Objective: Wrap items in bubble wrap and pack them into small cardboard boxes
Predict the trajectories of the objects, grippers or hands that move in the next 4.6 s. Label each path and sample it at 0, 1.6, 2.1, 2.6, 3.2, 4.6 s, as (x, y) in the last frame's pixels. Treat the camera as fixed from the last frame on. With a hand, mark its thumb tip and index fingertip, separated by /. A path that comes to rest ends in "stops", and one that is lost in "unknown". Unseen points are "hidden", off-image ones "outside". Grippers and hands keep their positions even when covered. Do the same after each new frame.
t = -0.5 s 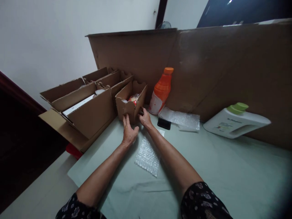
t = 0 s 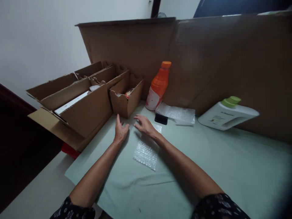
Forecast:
cardboard box with white and purple packs: hidden hidden outside (244, 197) (232, 157) (210, 153)
left hand: (128, 124)/(119, 113) (133, 132)/(132, 128) (169, 172)/(167, 151) (184, 202)/(176, 172) (174, 157)/(177, 141) unknown

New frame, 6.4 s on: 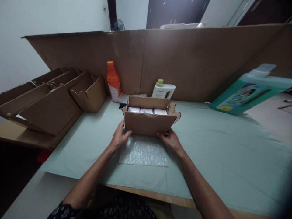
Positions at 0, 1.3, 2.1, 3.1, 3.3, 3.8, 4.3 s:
bubble wrap sheet: (144, 152) (142, 153) (140, 157) (147, 164) (165, 106) (142, 107) (144, 107)
left hand: (130, 132)/(125, 118) (128, 168)/(132, 157) (132, 169)/(135, 156) (129, 161)/(133, 163) (132, 127)/(135, 115) (130, 108)/(127, 110) (134, 105)/(131, 108)
right hand: (158, 133)/(161, 126) (163, 161)/(155, 158) (152, 167)/(147, 157) (166, 163)/(161, 162) (177, 131)/(174, 118) (155, 109)/(163, 112) (153, 104)/(159, 110)

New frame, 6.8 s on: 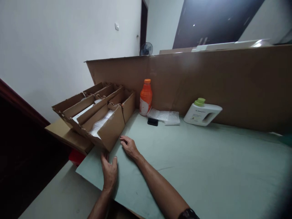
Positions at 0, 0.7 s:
right hand: (122, 142)/(117, 140) (131, 189)/(130, 175)

